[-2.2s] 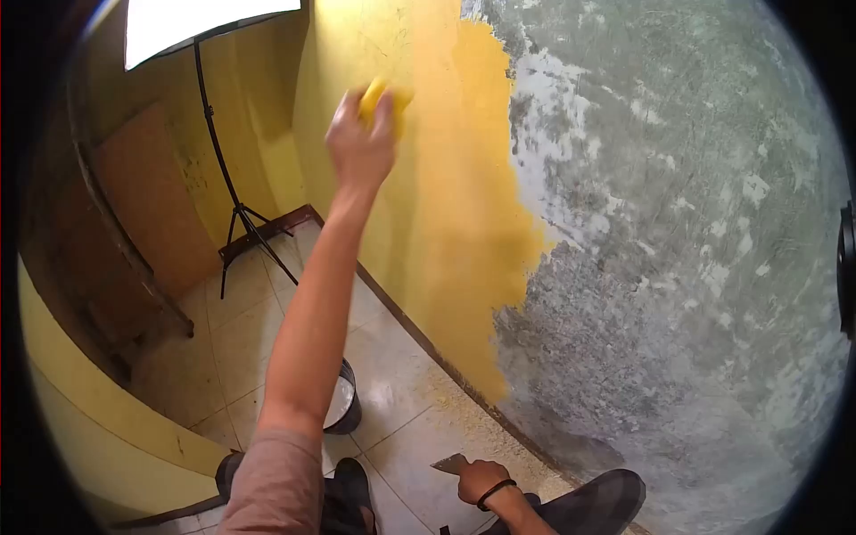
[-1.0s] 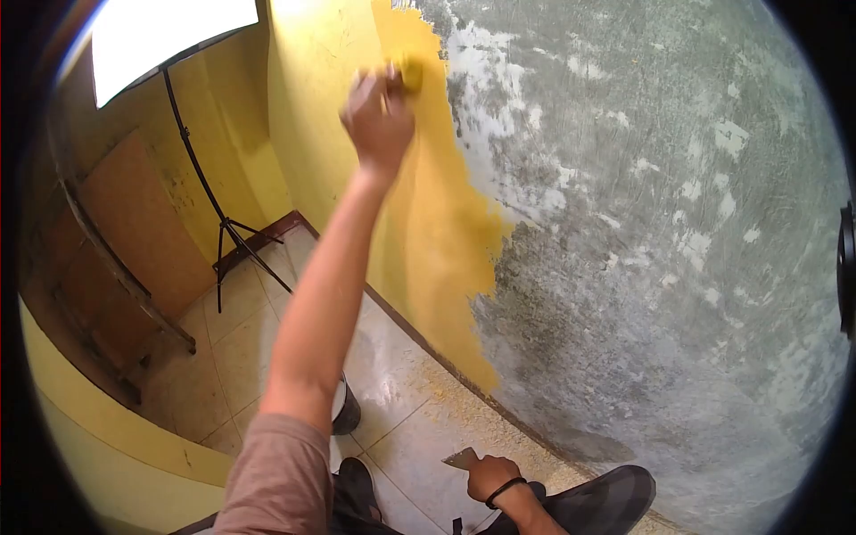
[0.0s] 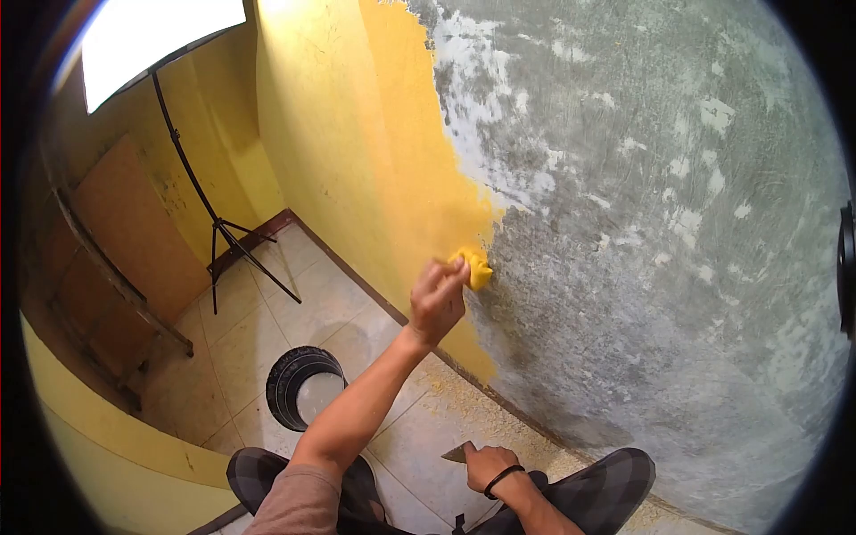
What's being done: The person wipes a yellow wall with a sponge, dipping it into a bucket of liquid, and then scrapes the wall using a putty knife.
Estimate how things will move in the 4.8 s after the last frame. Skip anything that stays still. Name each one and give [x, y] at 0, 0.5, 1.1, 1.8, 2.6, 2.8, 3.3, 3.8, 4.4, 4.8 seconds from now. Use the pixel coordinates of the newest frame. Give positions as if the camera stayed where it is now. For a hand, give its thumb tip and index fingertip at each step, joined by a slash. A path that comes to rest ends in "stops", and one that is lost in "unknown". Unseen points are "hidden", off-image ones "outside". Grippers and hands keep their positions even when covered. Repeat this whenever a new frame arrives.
yellow sponge: [472, 267] [495, 264] [473, 299] [423, 255] [495, 355] [496, 381] [498, 386] [502, 390] [517, 393] [538, 373]
metal putty knife: [459, 453] [452, 452] [457, 452] [444, 453] [463, 450] [467, 451] [463, 453] [467, 456] [475, 466] [474, 465]
left hand: [462, 268]/[469, 266] [484, 263]/[498, 258] [463, 310]/[480, 307] [411, 271]/[418, 261] [489, 363]/[489, 363] [488, 385]/[488, 384] [486, 385]/[487, 383] [494, 387]/[491, 386] [508, 396]/[505, 394] [526, 373]/[521, 371]
right hand: [475, 467]/[475, 454] [468, 465]/[468, 454] [473, 466]/[473, 453] [461, 467]/[460, 452] [476, 462]/[479, 455] [479, 467]/[481, 451] [479, 465]/[481, 453] [476, 465]/[479, 452] [482, 476]/[486, 467] [478, 483]/[481, 471]

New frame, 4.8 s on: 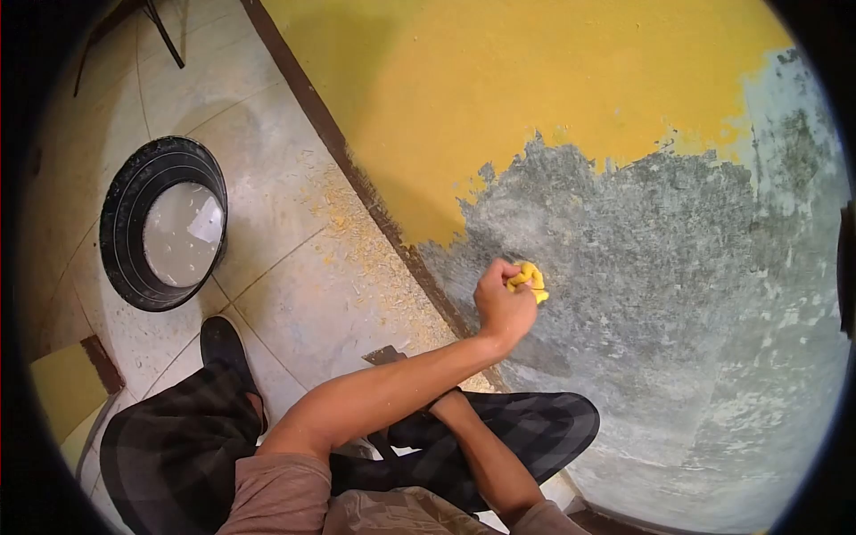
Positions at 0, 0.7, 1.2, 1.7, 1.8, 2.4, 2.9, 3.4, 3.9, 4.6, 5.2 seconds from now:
yellow sponge: [527, 281] [478, 294] [438, 256] [397, 157] [304, 117] [163, 228] stops
metal putty knife: [387, 357] [392, 362] [396, 366] [378, 357] [384, 355] [435, 320] [467, 311] [462, 311] [268, 233] [177, 245] [185, 253]
left hand: [525, 281]/[519, 276] [473, 292]/[468, 290] [435, 258]/[436, 254] [386, 155]/[383, 149] [293, 117]/[282, 114] [225, 146]/[213, 150] [456, 314]/[460, 297] [458, 302]/[458, 294] [373, 265]/[381, 265] [372, 240]/[377, 243] [363, 246]/[375, 254]
right hand: [395, 384]/[394, 365] [387, 382]/[392, 362] [410, 387]/[409, 367] [400, 376]/[397, 358] [405, 373]/[404, 357] [437, 343]/[438, 322] [467, 329]/[468, 306] [464, 322]/[465, 303] [303, 276]/[295, 246] [188, 230]/[193, 221] [188, 238]/[194, 227]

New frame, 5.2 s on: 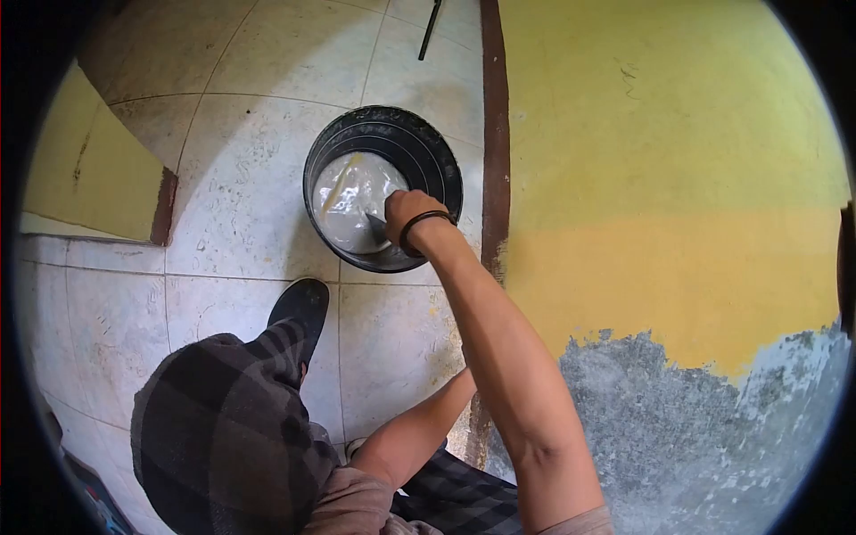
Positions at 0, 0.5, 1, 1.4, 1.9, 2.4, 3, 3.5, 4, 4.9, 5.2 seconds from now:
metal putty knife: [377, 226] [406, 182] [532, 415] [524, 409] [520, 408] [520, 407] [518, 403] [514, 403] [513, 403] [510, 395] [513, 395]
left hand: [505, 330]/[500, 338] [477, 305]/[482, 312] [514, 411]/[515, 403] [525, 411]/[525, 398] [522, 407]/[521, 397] [520, 403]/[520, 397] [520, 398]/[520, 392] [516, 394]/[518, 389] [516, 391]/[518, 387] stops
right hand: [396, 221]/[399, 215] [427, 201]/[426, 189] [529, 430]/[537, 411] [517, 426]/[522, 412] [515, 409]/[520, 401] [514, 414]/[517, 405] [514, 406]/[518, 399] [511, 403]/[515, 396] [508, 401]/[513, 395] [504, 403]/[509, 395] [507, 397]/[509, 395]

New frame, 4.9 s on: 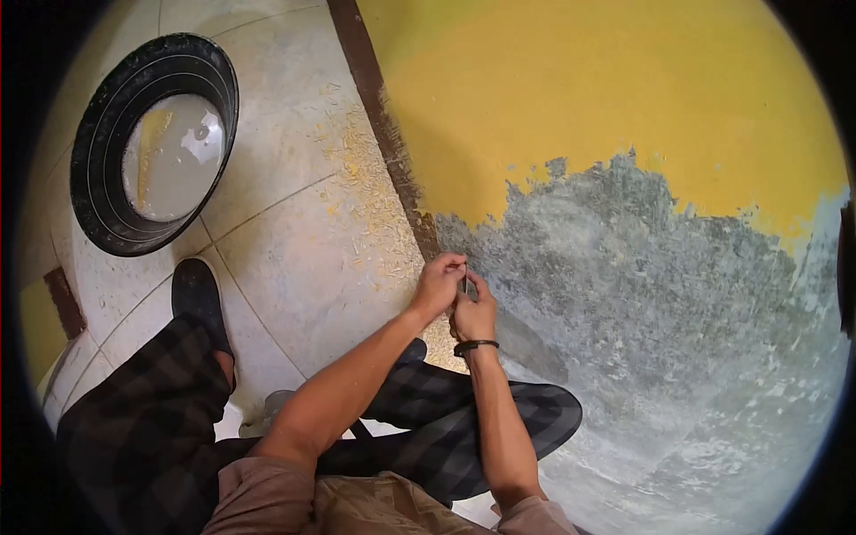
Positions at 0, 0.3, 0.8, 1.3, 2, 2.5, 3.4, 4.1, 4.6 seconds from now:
metal putty knife: [464, 280] [465, 279] [459, 271] [454, 267] [462, 270] [458, 263] [452, 276] [450, 270] [515, 313]
left hand: [463, 268]/[466, 259] [463, 266]/[467, 258] [454, 261]/[458, 251] [449, 261]/[454, 254] [456, 259]/[462, 251] [462, 250]/[463, 244] [457, 257]/[455, 252] [450, 253]/[456, 250] [514, 293]/[517, 319]
right hand: [460, 292]/[464, 278] [457, 286]/[462, 280] [454, 285]/[454, 271] [450, 280]/[453, 267] [455, 278]/[459, 261] [455, 268]/[457, 260] [441, 281]/[445, 264] [439, 282]/[449, 268] [508, 334]/[520, 305]

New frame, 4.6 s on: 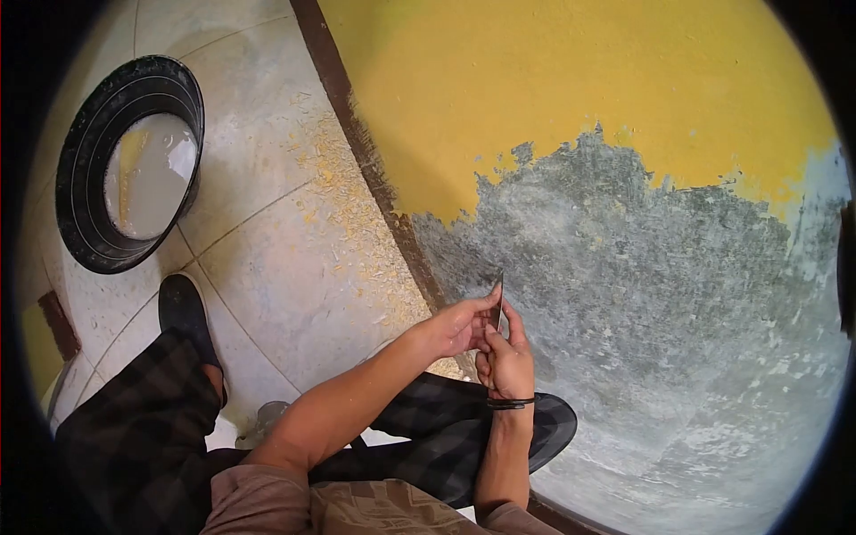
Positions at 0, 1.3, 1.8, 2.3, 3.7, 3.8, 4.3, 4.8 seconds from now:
metal putty knife: [496, 308] [475, 274] [474, 268] [473, 262] [461, 247] [464, 253] stops
left hand: [494, 288]/[499, 314] [469, 248]/[484, 284] [475, 241]/[481, 276] [468, 235]/[476, 265] [461, 217]/[467, 247] [469, 229]/[470, 261] [464, 225]/[472, 261] [469, 231]/[475, 260]
right hand: [489, 329]/[500, 300] [468, 295]/[475, 265] [468, 290]/[473, 258] [468, 285]/[476, 257] [454, 264]/[466, 239] [456, 272]/[471, 244] [461, 271]/[476, 241] [459, 279]/[472, 251]

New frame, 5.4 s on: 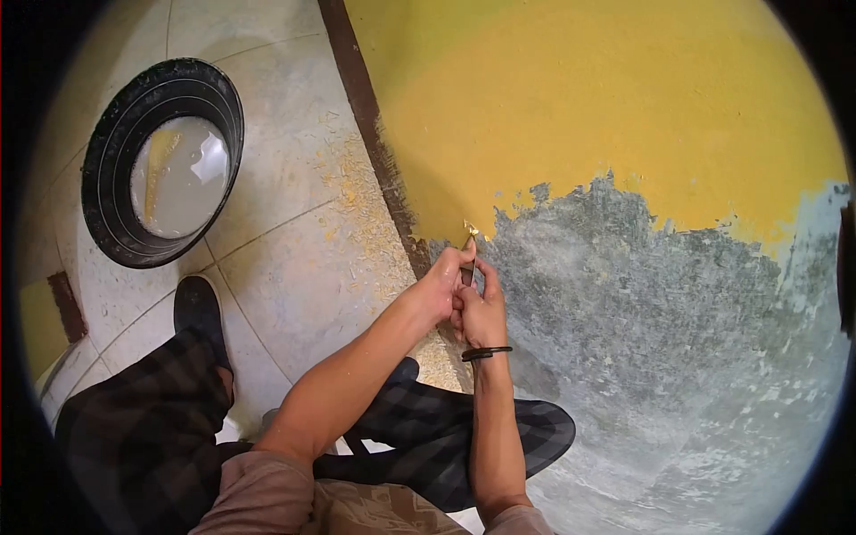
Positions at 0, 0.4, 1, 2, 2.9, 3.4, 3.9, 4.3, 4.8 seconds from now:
metal putty knife: [468, 266] [463, 262] [484, 278] [479, 273] [464, 256] [490, 272] [474, 286] [462, 295] [465, 291]
left hand: [472, 246]/[477, 276] [464, 238]/[468, 269] [486, 252]/[490, 282] [482, 249]/[488, 279] [469, 229]/[473, 261] [480, 259]/[489, 281] [408, 306]/[414, 311] [431, 294]/[428, 276] [457, 305]/[462, 272]
right hand: [464, 292]/[472, 265] [458, 284]/[468, 257] [473, 298]/[486, 275] [475, 289]/[478, 272] [462, 272]/[469, 254] [461, 320]/[480, 285] [461, 299]/[458, 298] [461, 322]/[465, 303] [462, 312]/[467, 292]

